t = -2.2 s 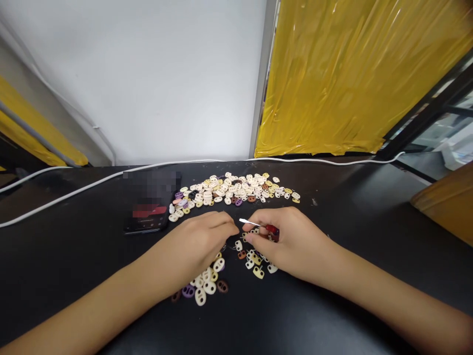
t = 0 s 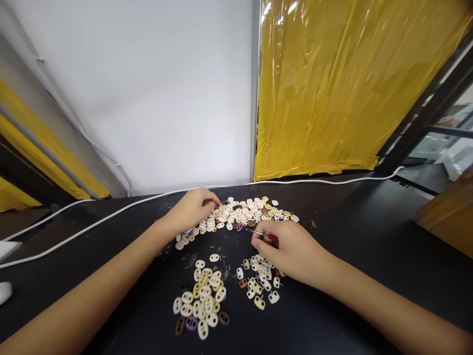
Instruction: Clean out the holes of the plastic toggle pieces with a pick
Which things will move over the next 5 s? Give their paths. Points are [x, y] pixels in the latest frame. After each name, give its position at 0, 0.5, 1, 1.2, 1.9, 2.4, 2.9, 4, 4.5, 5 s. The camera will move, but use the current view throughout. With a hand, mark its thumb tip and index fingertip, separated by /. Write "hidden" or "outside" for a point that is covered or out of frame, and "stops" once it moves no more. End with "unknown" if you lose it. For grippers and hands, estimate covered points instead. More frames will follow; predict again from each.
red-handled metal pick: [266, 237] [265, 238] [267, 234] [267, 234] [265, 235] [264, 243] [273, 223] [255, 267] [261, 253] [261, 267]
purple toggle piece: [217, 206] [214, 206] [206, 223] [201, 234] [182, 275] [182, 275] [182, 275] [182, 275] [182, 275] hidden
purple toggle piece: hidden hidden hidden hidden hidden hidden [179, 228] [184, 229] [189, 216] [234, 271]
left hand: [213, 203]/[221, 207] [214, 207]/[219, 211] [213, 206]/[216, 206] [202, 199]/[208, 194] [188, 236]/[190, 240] [190, 233]/[195, 234] [227, 256]/[234, 264] [185, 223]/[187, 223] [199, 219]/[195, 220] [240, 274]/[240, 273]
right hand: [260, 243]/[259, 250] [259, 245]/[257, 252] [258, 239]/[259, 247] [258, 239]/[260, 248] [256, 240]/[259, 249] [256, 248]/[256, 256] [262, 228]/[264, 236] [247, 269]/[253, 282] [249, 257]/[247, 264] [243, 275]/[246, 287]

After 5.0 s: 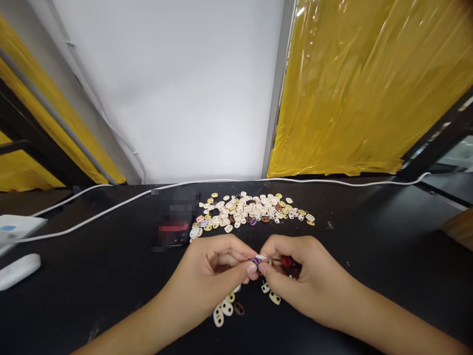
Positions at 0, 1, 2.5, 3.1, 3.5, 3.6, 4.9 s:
red-handled metal pick: [279, 261] [297, 218] [264, 257] [269, 249] [268, 248] [255, 248] [271, 248]
purple toggle piece: hidden [265, 218] [250, 267] [242, 259] [239, 250] [235, 243] [246, 256]
left hand: [260, 266]/[259, 264] [233, 258]/[240, 267] [247, 263]/[248, 245] [245, 261]/[249, 258] [244, 252]/[241, 251] [239, 244]/[235, 245] [249, 261]/[251, 257]
right hand: [261, 267]/[264, 279] [282, 223]/[290, 234] [254, 279]/[254, 269] [252, 265]/[266, 253] [251, 252]/[254, 262] [257, 249]/[261, 263] [251, 252]/[255, 266]

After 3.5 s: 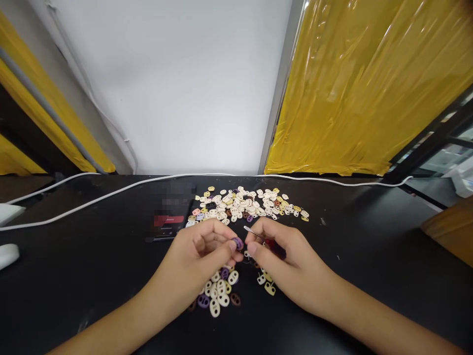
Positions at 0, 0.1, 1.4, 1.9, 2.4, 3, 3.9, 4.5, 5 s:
red-handled metal pick: [266, 242] [253, 242] [269, 242] [278, 236] [272, 211] [244, 182] [254, 238] [265, 254] [257, 247]
purple toggle piece: hidden hidden hidden hidden hidden hidden [235, 244] [246, 255] [240, 244]
left hand: [242, 245]/[239, 244] [238, 237]/[233, 239] [247, 254]/[249, 250] [234, 253]/[239, 265] [227, 260]/[232, 274] [223, 258]/[228, 270] [239, 249]/[240, 239] [249, 253]/[249, 268] [242, 242]/[240, 241]
right hand: [249, 245]/[252, 255] [255, 243]/[259, 256] [249, 246]/[253, 259] [269, 251]/[270, 259] [260, 212]/[266, 222] [233, 193]/[233, 188] [231, 248]/[241, 244] [251, 257]/[253, 266] [258, 251]/[257, 260]

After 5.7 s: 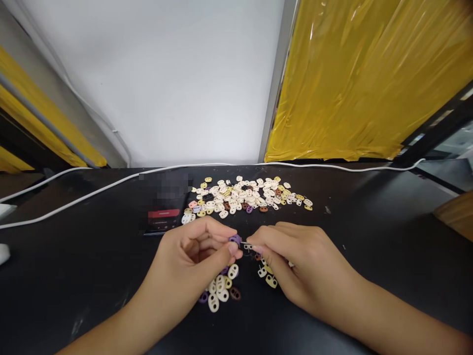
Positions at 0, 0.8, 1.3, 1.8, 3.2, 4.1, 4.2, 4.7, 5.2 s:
red-handled metal pick: [256, 246] [253, 250] [267, 246] [276, 237] [282, 208] [265, 235] [264, 236] [266, 238] [266, 245]
purple toggle piece: [235, 241] [237, 239] [235, 235] [243, 246] [239, 258] stops
black toggle piece: hidden hidden hidden hidden [211, 197] [241, 224] [240, 225] [241, 230] [246, 238]
left hand: [242, 247]/[237, 241] [240, 243]/[236, 237] [243, 240]/[238, 234] [248, 253]/[246, 250] [208, 199]/[213, 194] [249, 229]/[244, 218] [247, 227]/[239, 218] [246, 232]/[241, 227] [249, 240]/[246, 235]
right hand: [264, 245]/[255, 259] [252, 251]/[250, 265] [259, 249]/[248, 239] [252, 243]/[256, 258] [266, 210]/[271, 219] [263, 236]/[261, 246] [263, 238]/[260, 247] [269, 240]/[267, 250] [270, 250]/[266, 260]

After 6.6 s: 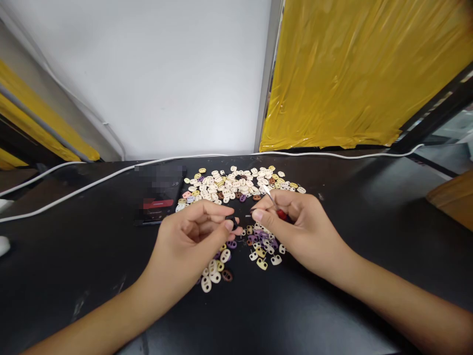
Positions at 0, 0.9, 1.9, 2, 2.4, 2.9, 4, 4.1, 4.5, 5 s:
red-handled metal pick: [277, 207] [264, 181] [244, 170] [239, 209] [252, 223] [278, 206] [319, 155] [333, 145] [298, 167] [265, 199]
dark toggle piece: hidden hidden [223, 186] [215, 221] [226, 230] hidden hidden hidden hidden hidden
left hand: [236, 225]/[233, 217] [211, 225]/[223, 235] [214, 216]/[218, 202] [223, 226]/[224, 217] [227, 232]/[227, 239] [203, 235]/[199, 247] [232, 175]/[227, 174] [233, 173]/[228, 171] [204, 160]/[202, 172] [188, 189]/[197, 189]
right hand: [253, 214]/[257, 226] [251, 183]/[250, 190] [218, 180]/[228, 191] [209, 215]/[224, 223] [227, 223]/[236, 235] [262, 224]/[269, 231] [294, 155]/[295, 167] [307, 143]/[306, 157] [281, 169]/[285, 178] [257, 202]/[247, 203]

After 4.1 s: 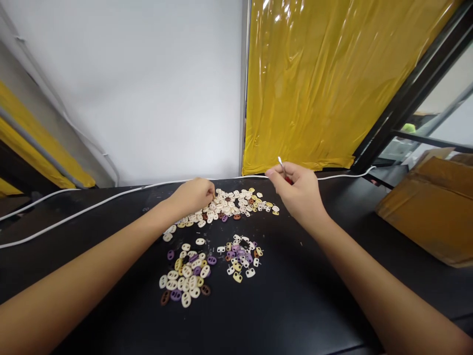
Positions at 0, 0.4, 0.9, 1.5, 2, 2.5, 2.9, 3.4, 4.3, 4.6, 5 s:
red-handled metal pick: [286, 175] [268, 190] [244, 219] [249, 210] [248, 210] [237, 226] [237, 229] [232, 243] [250, 216] [232, 214] [230, 209]
brown toggle piece: hidden hidden hidden hidden hidden [217, 232] [214, 238] [221, 251] hidden hidden hidden
left hand: [218, 196]/[214, 195] [191, 186]/[189, 196] [177, 212]/[184, 211] [201, 217]/[206, 219] [206, 210]/[207, 218] [215, 232]/[215, 236] [216, 241]/[218, 247] [221, 250]/[210, 263] [201, 255]/[200, 264] [202, 260]/[207, 263] [202, 281]/[203, 288]
right hand: [268, 173]/[270, 183] [255, 192]/[259, 200] [237, 222]/[229, 222] [240, 214]/[237, 218] [238, 212]/[236, 219] [220, 233]/[222, 239] [218, 238]/[221, 244] [221, 247]/[223, 253] [239, 220]/[244, 227] [223, 218]/[222, 220] [225, 215]/[225, 216]

